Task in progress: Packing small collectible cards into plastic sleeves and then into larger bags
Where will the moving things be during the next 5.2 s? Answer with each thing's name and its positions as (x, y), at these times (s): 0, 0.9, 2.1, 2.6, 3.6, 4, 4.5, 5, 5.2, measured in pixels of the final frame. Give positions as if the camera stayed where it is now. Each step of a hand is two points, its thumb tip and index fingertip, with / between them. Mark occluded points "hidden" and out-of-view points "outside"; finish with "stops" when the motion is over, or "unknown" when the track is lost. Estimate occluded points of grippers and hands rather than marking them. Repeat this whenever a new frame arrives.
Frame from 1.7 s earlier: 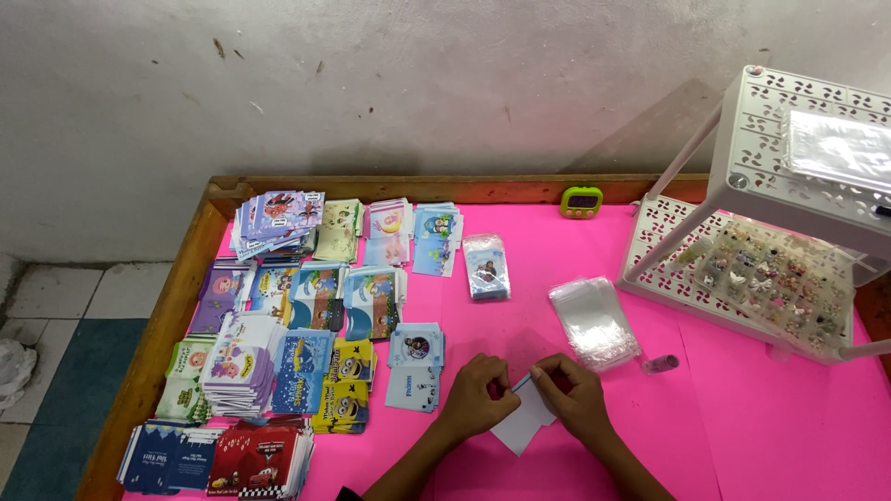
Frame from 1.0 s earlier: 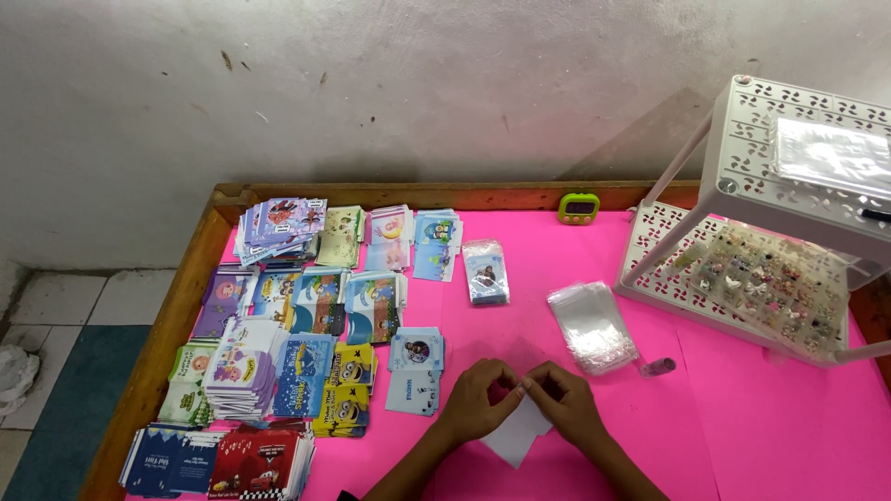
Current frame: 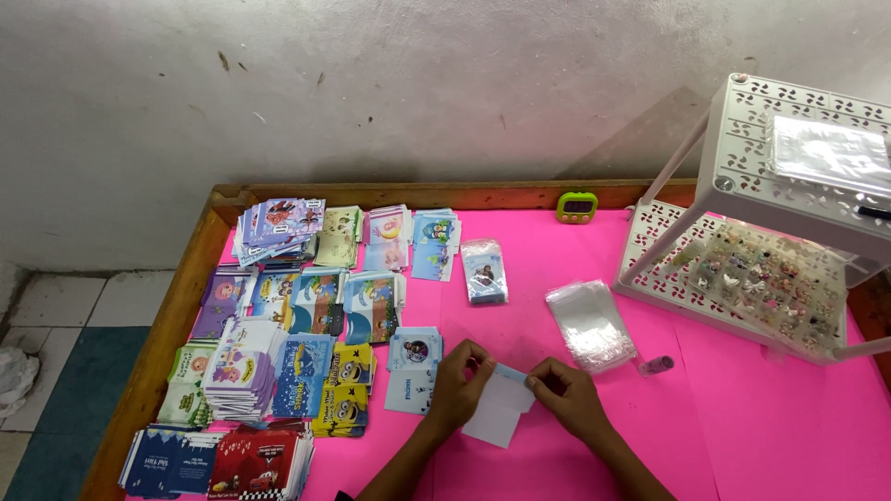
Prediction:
light blue Frozen card envelope: (498, 405) (504, 371) (528, 350) (532, 355) (537, 404) (523, 398) (513, 392) (511, 371) (524, 360)
left hand: (493, 359)/(489, 365) (484, 351)/(479, 330) (511, 370)/(505, 354) (517, 376)/(513, 360) (515, 387)/(515, 381) (514, 372)/(509, 364) (501, 365)/(496, 371) (492, 351)/(490, 357) (508, 369)/(498, 351)
right hand: (529, 380)/(530, 388) (527, 383)/(520, 368) (526, 377)/(549, 336) (521, 382)/(548, 343) (558, 351)/(537, 361) (524, 381)/(517, 380) (526, 385)/(527, 391) (524, 382)/(526, 368) (536, 368)/(537, 358)

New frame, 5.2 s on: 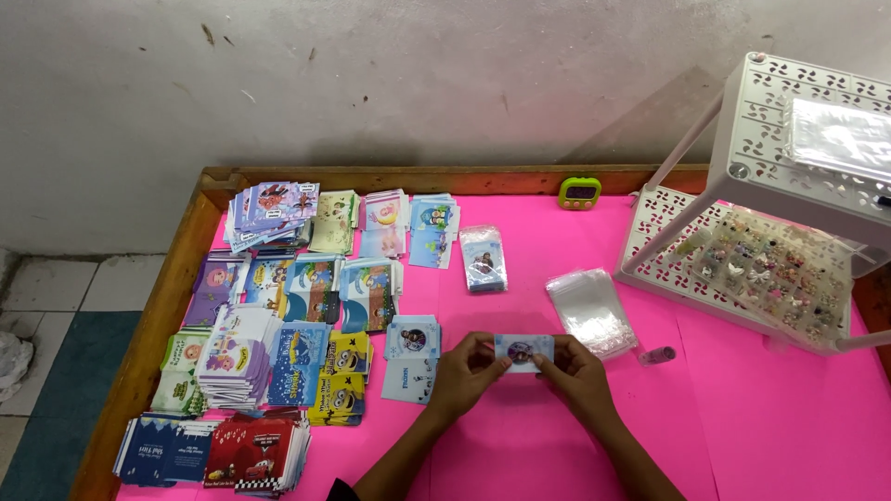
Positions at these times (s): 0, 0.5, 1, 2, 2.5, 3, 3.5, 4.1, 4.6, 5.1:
light blue Frozen card envelope: (523, 352) (532, 352) (512, 340) (493, 350) (520, 364) (517, 354) (522, 354) (517, 353) (515, 355) (519, 361)
clear plastic sleeve: hidden hidden (586, 307) (534, 359) (519, 364) (510, 357) (507, 356) (471, 323) stops
left hand: (508, 362)/(497, 343) (515, 366)/(513, 358) (498, 352)/(494, 347) (474, 333)/(469, 344) (508, 359)/(495, 337) (513, 367)/(509, 350) (523, 375)/(522, 351) (462, 332)/(483, 328) (478, 338)/(479, 322) (475, 337)/(478, 320)
right hand: (535, 360)/(537, 350) (521, 372)/(534, 343) (569, 343)/(582, 319) (559, 356)/(554, 359) (536, 357)/(536, 353) (572, 337)/(580, 315) (564, 338)/(578, 310) (532, 361)/(529, 338) (515, 374)/(519, 347) (514, 377)/(535, 330)

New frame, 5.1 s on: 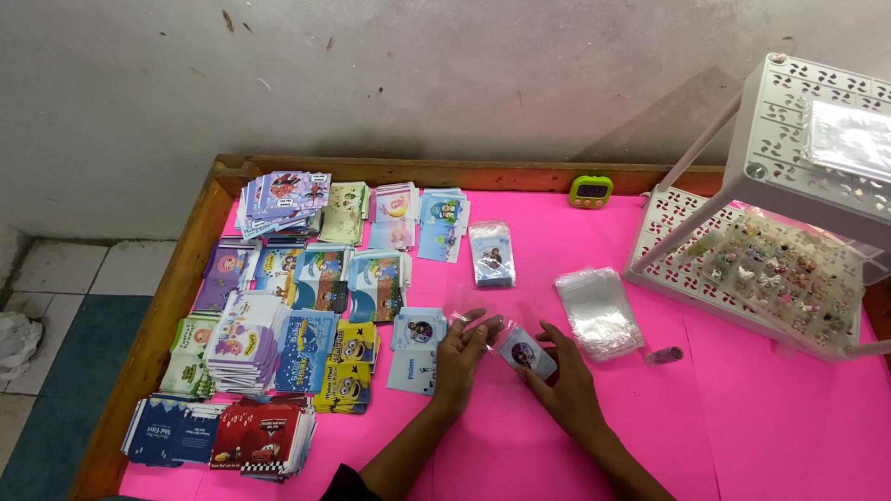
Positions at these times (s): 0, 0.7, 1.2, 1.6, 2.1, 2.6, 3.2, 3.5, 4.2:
light blue Frozen card envelope: (526, 355) (525, 358) (523, 361) (524, 359) (511, 343) (518, 338) (526, 340) stops
clear plastic sleeve: (483, 321) (487, 323) (489, 320) (496, 325) (503, 333) (523, 342) (532, 347) stops
left hand: (483, 329)/(487, 313) (492, 334)/(495, 314) (499, 337)/(499, 316) (509, 345)/(510, 325) (504, 341)/(500, 319) (500, 339)/(503, 331) (509, 346)/(506, 342) stops
right hand: (521, 371)/(543, 325) (526, 366)/(530, 352) (524, 369)/(528, 354) (524, 369)/(527, 352) (532, 363)/(530, 348) (539, 357)/(541, 341) stops

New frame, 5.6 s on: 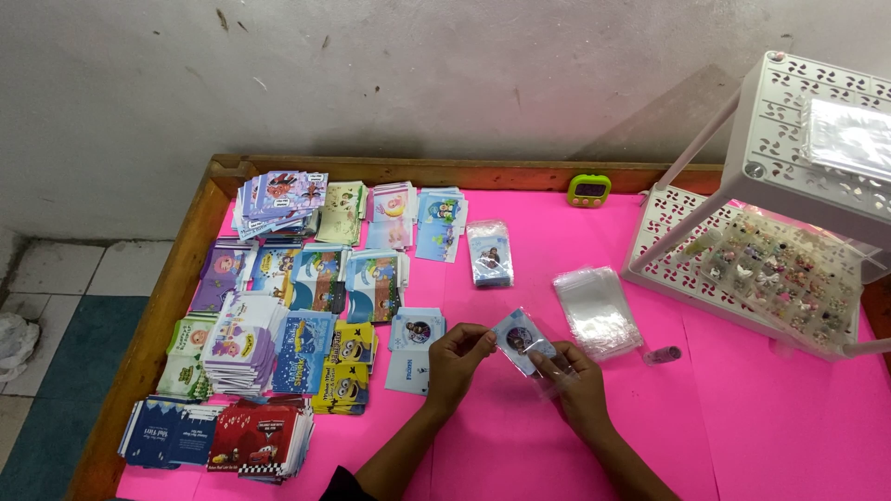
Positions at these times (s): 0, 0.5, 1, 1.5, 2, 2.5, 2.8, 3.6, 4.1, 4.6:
light blue Frozen card envelope: (523, 342) (525, 341) (526, 341) (521, 346) (491, 325) (527, 340) (527, 340) (523, 336) (533, 346) (523, 333)
clear plastic sleeve: (532, 352) (533, 352) (534, 352) (529, 356) (490, 318) (527, 329) (528, 328) (523, 325) (534, 335) (521, 323)
left hand: (493, 338)/(493, 335) (492, 337)/(494, 333) (493, 336)/(496, 336) (493, 341)/(493, 322) (506, 350)/(500, 332) (511, 350)/(511, 350) (511, 350)/(510, 349) (508, 346)/(506, 342) (515, 353)/(513, 348) (508, 344)/(505, 342)
right hand: (535, 357)/(540, 358) (535, 355)/(545, 364) (535, 355)/(549, 367) (533, 359)/(545, 368) (543, 355)/(531, 336) (541, 356)/(540, 358) (547, 351)/(541, 350) (542, 354)/(542, 359) (550, 347)/(551, 354) (536, 357)/(536, 357)

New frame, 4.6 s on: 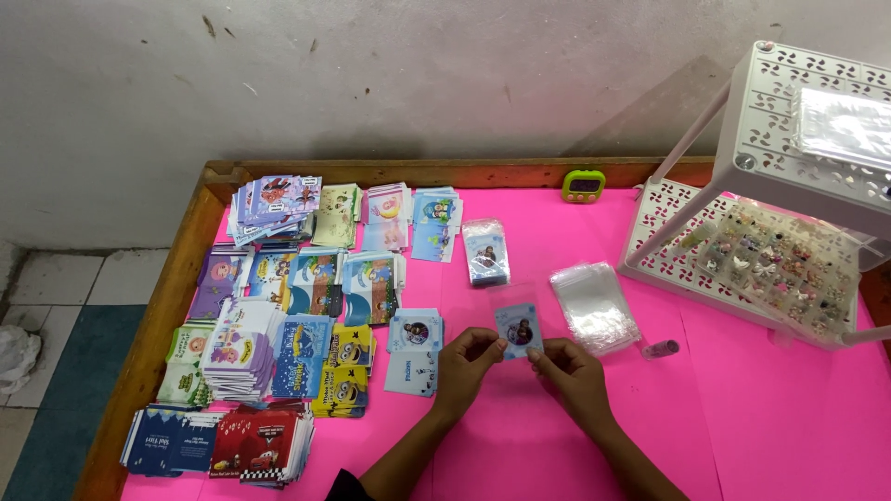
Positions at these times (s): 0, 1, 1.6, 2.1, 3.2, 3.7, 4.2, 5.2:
light blue Frozen card envelope: (519, 331) (521, 325) (508, 272) (484, 261) stops
clear plastic sleeve: (517, 321) (519, 315) (506, 262) (482, 252) stops
left hand: (504, 343)/(501, 341) (510, 355)/(505, 331) (498, 344)/(502, 336) (518, 376)/(526, 352) (515, 375)/(523, 353) (516, 377)/(521, 366) stops
right hand: (533, 355)/(533, 356) (546, 351)/(551, 342) (525, 297)/(530, 288) (503, 280)/(506, 273) (493, 275)/(508, 258) (453, 291)/(473, 265) (455, 289)/(476, 265) (457, 289)/(488, 246)

